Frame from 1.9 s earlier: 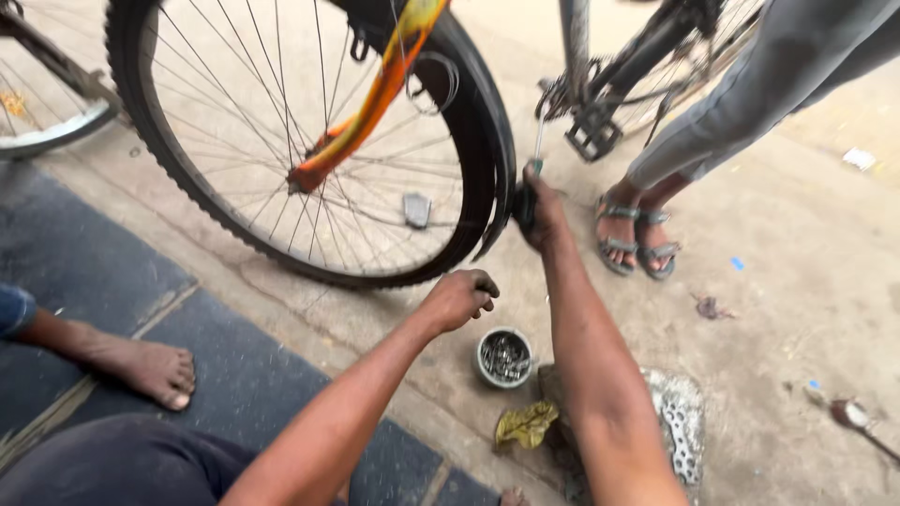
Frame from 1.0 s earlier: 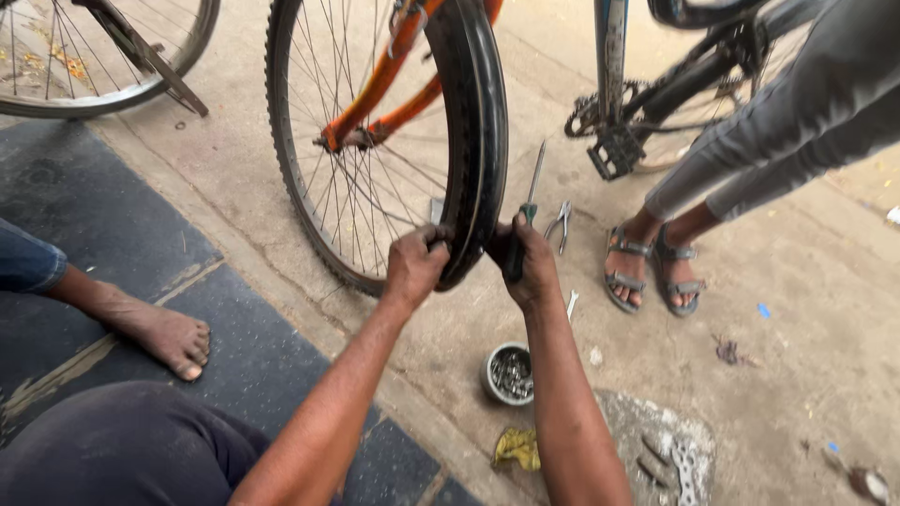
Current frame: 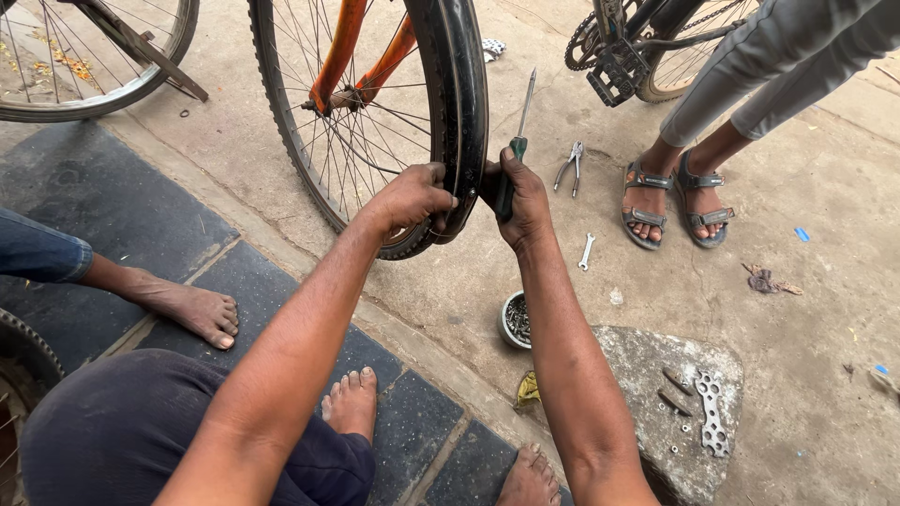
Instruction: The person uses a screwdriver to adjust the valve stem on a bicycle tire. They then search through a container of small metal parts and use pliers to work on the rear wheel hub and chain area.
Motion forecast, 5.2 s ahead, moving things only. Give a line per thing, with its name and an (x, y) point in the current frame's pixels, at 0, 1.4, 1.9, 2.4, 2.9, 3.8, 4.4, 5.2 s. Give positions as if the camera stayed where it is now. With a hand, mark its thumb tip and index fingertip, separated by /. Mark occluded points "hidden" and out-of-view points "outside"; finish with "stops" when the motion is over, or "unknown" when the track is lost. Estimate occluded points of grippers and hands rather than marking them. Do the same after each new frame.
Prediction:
green-handled screwdriver: (517, 148) (544, 193) (540, 255) (530, 251) (533, 237) (539, 257) (542, 258) (545, 243)
left hand: (455, 199)/(455, 189) (469, 199)/(471, 196) (493, 213)/(465, 193) (486, 212)/(459, 190) (490, 212)/(466, 190) (504, 210)/(478, 196) (504, 212)/(469, 188) (500, 206)/(474, 185)
right hand: (510, 152)/(490, 168) (536, 216)/(549, 221) (550, 282)/(565, 263) (546, 284)/(547, 252) (546, 260)/(554, 247) (550, 282)/(557, 260) (553, 284)/(558, 262) (558, 262)/(561, 243)

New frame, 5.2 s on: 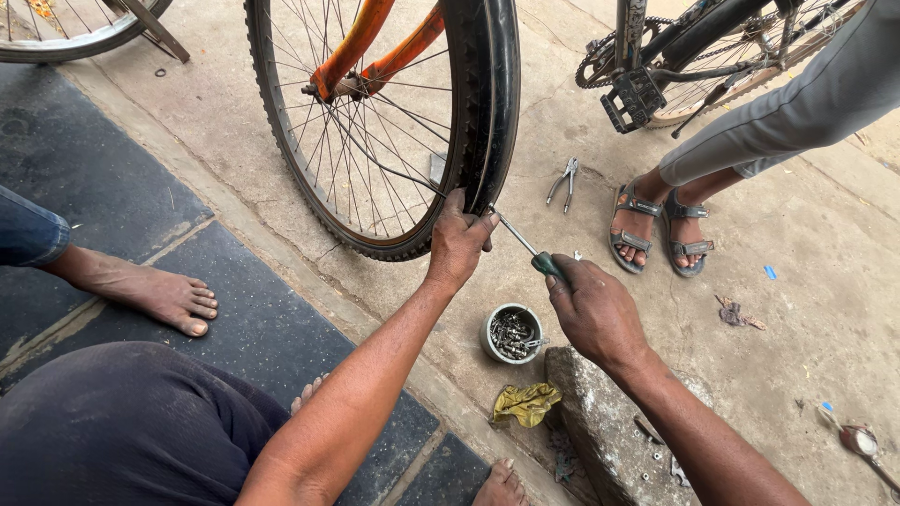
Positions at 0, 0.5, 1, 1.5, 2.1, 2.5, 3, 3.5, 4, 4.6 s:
left hand: (496, 216)/(470, 191) (498, 215)/(471, 190) (494, 214)/(476, 193) (486, 217)/(471, 194) (489, 217)/(480, 192) (491, 215)/(476, 189) (491, 216)/(480, 192) (489, 217)/(483, 200) (474, 214)/(479, 210) (462, 201)/(469, 214)
right hand: (552, 281)/(555, 261) (556, 277)/(565, 267) (555, 277)/(555, 275) (556, 274)/(563, 263) (560, 261)/(542, 266) (556, 263)/(548, 259) (562, 259)/(551, 265) (550, 272)/(551, 273) (555, 275)/(562, 270) (549, 263)/(538, 257)

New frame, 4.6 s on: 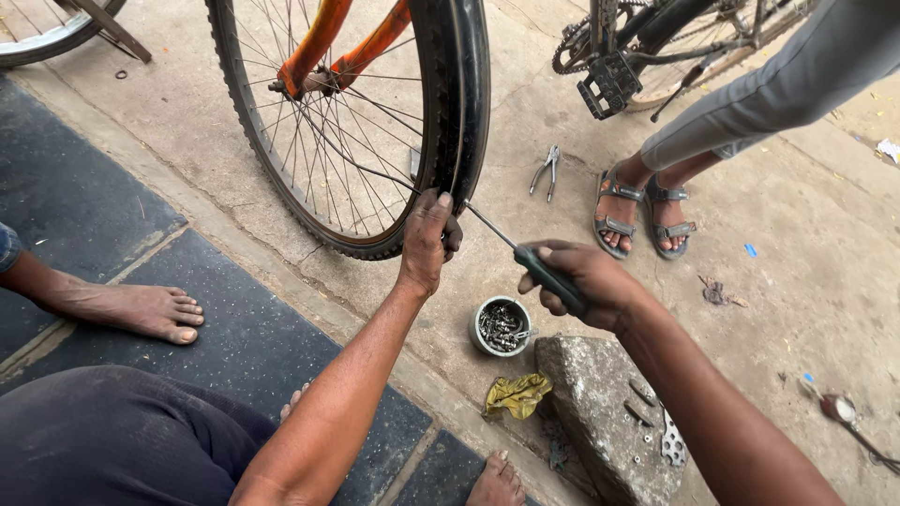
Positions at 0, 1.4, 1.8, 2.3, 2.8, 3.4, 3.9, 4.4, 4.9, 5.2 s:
green-handled screwdriver: (522, 253) (505, 252) (508, 259) (535, 219) (480, 211) (468, 215) (465, 213) (468, 218) (466, 220) (459, 225)
bicycle wheel with black mudguard and orange fork: (343, 86) (335, 86) (331, 88) (347, 86) (356, 70) (352, 73) (344, 69) (346, 73) (347, 75) (330, 69)
left hand: (445, 197)/(452, 209) (421, 187)/(425, 208) (421, 184)/(434, 187) (326, 194)/(325, 185) (408, 167)/(412, 165) (420, 177)/(423, 169) (420, 194)/(428, 190) (428, 198)/(428, 196) (445, 195)/(431, 195) (445, 186)/(428, 203)
right hand: (536, 255)/(524, 249) (506, 268)/(509, 262) (516, 254)/(498, 251) (511, 204)/(511, 209) (464, 186)/(467, 170) (453, 190)/(455, 179) (443, 193)/(447, 182) (446, 197)/(452, 188) (442, 193)/(448, 183) (440, 186)/(445, 173)

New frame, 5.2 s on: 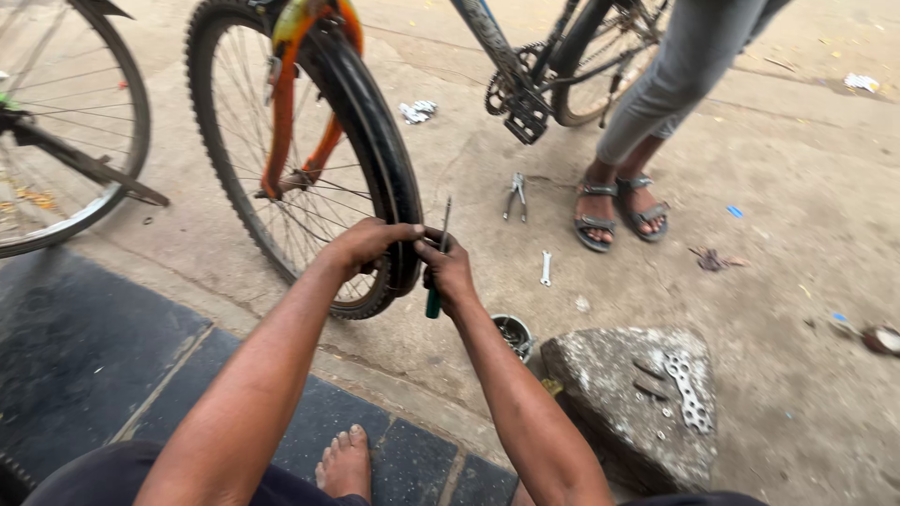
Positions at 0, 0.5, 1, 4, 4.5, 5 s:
green-handled screwdriver: (439, 260) (433, 261) (432, 255) (499, 245) (503, 236) (513, 247)
right hand: (411, 231)/(416, 220) (406, 225)/(412, 239) (419, 231)/(413, 241) (481, 231)/(477, 233) (487, 226)/(482, 226) (497, 234)/(490, 231)

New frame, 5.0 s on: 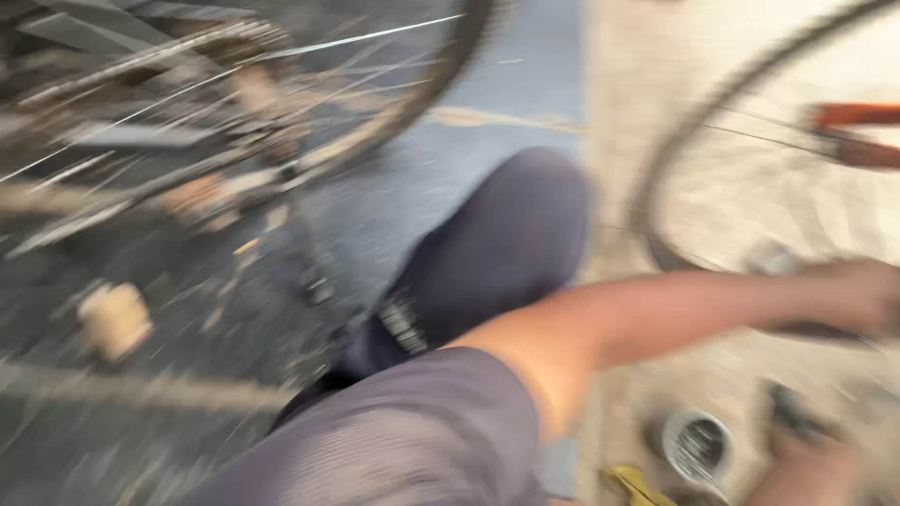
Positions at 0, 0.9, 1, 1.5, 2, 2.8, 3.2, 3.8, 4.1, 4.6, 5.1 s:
green-handled screwdriver: (790, 412) (798, 428) (802, 426) (805, 429) (795, 433) (790, 429) (793, 428) (778, 419) (784, 417) (783, 412) (774, 411)
right hand: (803, 388)/(798, 374) (767, 462)/(812, 439) (772, 469)/(811, 433) (766, 484)/(803, 432) (782, 463)/(803, 462) (801, 449)/(786, 436) (813, 446)/(794, 432) (768, 438)/(767, 440) (789, 436)/(777, 427) (780, 432)/(780, 434) (766, 432)/(778, 436)

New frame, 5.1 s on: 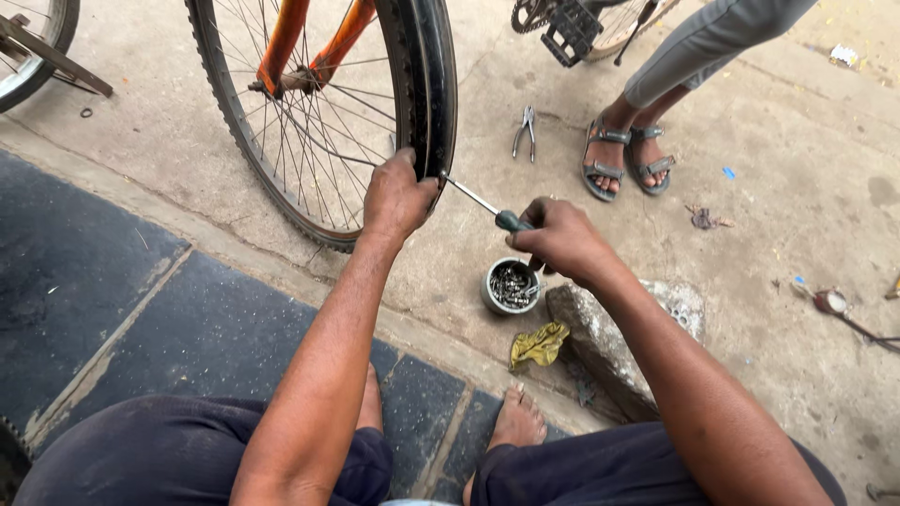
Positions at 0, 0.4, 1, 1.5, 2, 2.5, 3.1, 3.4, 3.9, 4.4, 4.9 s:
right hand: (514, 233)/(521, 223) (511, 238)/(518, 227) (511, 235)/(513, 219) (513, 229)/(507, 218) (510, 223)/(505, 217) (511, 227)/(503, 227) (506, 241)/(507, 235) (508, 225)/(497, 223) stops

